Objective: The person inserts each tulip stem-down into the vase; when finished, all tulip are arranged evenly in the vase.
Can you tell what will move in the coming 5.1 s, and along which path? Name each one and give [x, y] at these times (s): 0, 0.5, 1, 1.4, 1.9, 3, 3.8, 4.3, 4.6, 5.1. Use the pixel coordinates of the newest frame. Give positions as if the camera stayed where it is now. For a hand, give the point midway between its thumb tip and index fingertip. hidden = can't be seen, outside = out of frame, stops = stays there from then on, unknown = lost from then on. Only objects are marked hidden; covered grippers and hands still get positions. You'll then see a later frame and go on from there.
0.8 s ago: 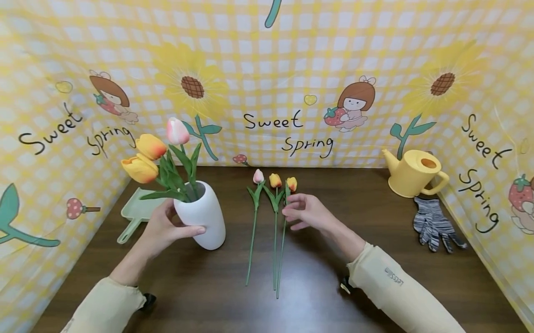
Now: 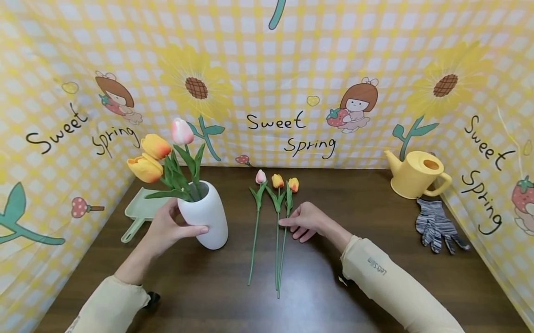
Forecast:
yellow-orange tulip: [286, 224] [287, 224] [287, 224] [288, 223] [291, 219] [306, 205] [312, 197] [320, 186] [326, 174] [316, 155]
right hand: [275, 223] [276, 226] [276, 225] [277, 223] [280, 218] [294, 204] [301, 203] [309, 190] [314, 178] [297, 161]

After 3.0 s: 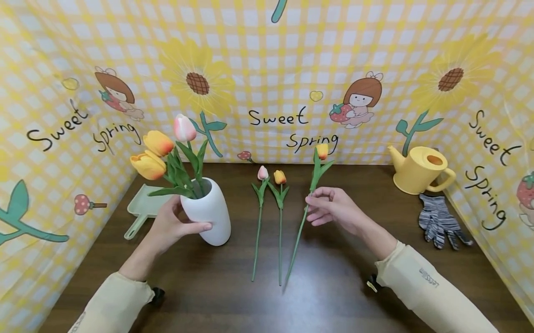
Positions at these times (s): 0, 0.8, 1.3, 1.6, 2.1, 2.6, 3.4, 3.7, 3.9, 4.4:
yellow-orange tulip: [310, 202] [317, 194] [325, 183] [331, 171] [322, 152] [316, 138] [290, 129] [274, 131] [262, 134] [237, 136]
right hand: [297, 200] [305, 199] [313, 187] [318, 175] [300, 158] [287, 150] [258, 147] [245, 151] [237, 153] [217, 156]

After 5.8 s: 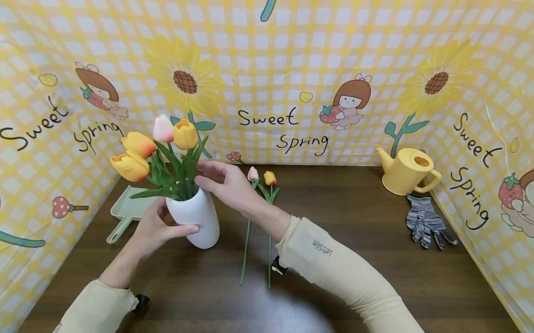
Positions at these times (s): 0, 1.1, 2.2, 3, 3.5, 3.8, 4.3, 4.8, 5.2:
orange tulip with red base: [271, 202] [271, 202] [271, 202] [271, 202] [271, 202] [275, 220] [274, 220] [279, 220] [290, 214]
right hand: [187, 172] [259, 189] [270, 215] [265, 222] [265, 223] [263, 225] [260, 227] [267, 222] [279, 214]

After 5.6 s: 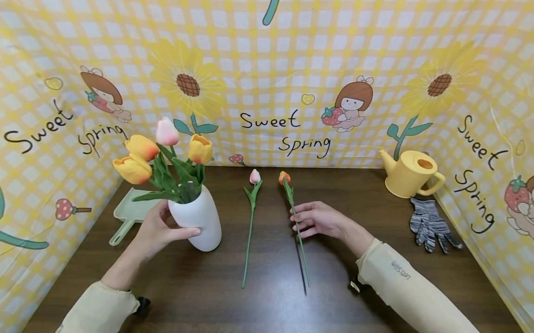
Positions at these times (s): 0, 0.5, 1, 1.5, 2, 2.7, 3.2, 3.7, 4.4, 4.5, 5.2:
orange tulip with red base: [295, 218] [299, 220] [302, 218] [300, 205] [313, 190] [320, 188] [309, 173] [290, 163] [232, 156] [226, 157] [201, 172]
right hand: [283, 214] [287, 215] [290, 212] [291, 203] [293, 199] [293, 198] [278, 181] [253, 172] [208, 170] [205, 170] [205, 190]

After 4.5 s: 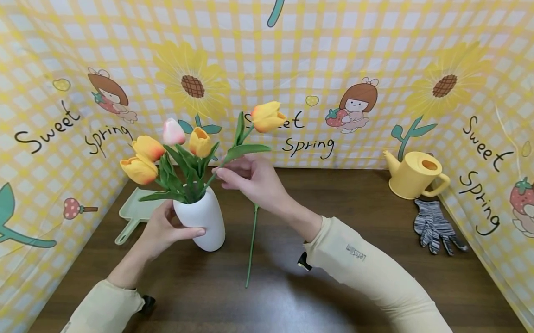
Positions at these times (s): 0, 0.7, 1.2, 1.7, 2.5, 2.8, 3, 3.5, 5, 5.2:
orange tulip with red base: [230, 157] [205, 173] [203, 177] stops
pink tulip: [255, 218] [255, 218] [255, 218] [254, 218] [256, 218] [256, 219] [257, 219] [258, 220] [263, 217] [267, 209]
right hand: [209, 170] [210, 190] [237, 203] [246, 211] [246, 217] [246, 218] [247, 218] [247, 218] [255, 209] [259, 205]

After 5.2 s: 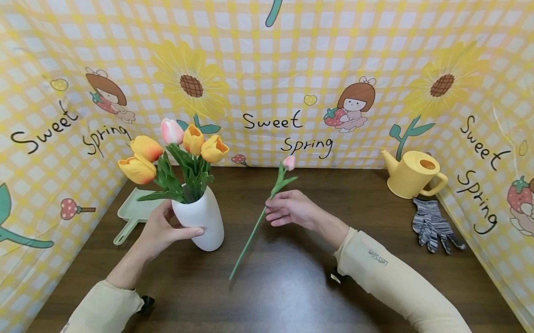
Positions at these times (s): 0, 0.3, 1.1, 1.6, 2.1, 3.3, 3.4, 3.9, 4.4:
pink tulip: [265, 209] [277, 200] [311, 188] [318, 185] [318, 179] [305, 173] [303, 174] [294, 173] [279, 167]
right hand: [258, 205] [269, 199] [290, 192] [295, 191] [294, 184] [272, 180] [270, 179] [260, 179] [245, 177]

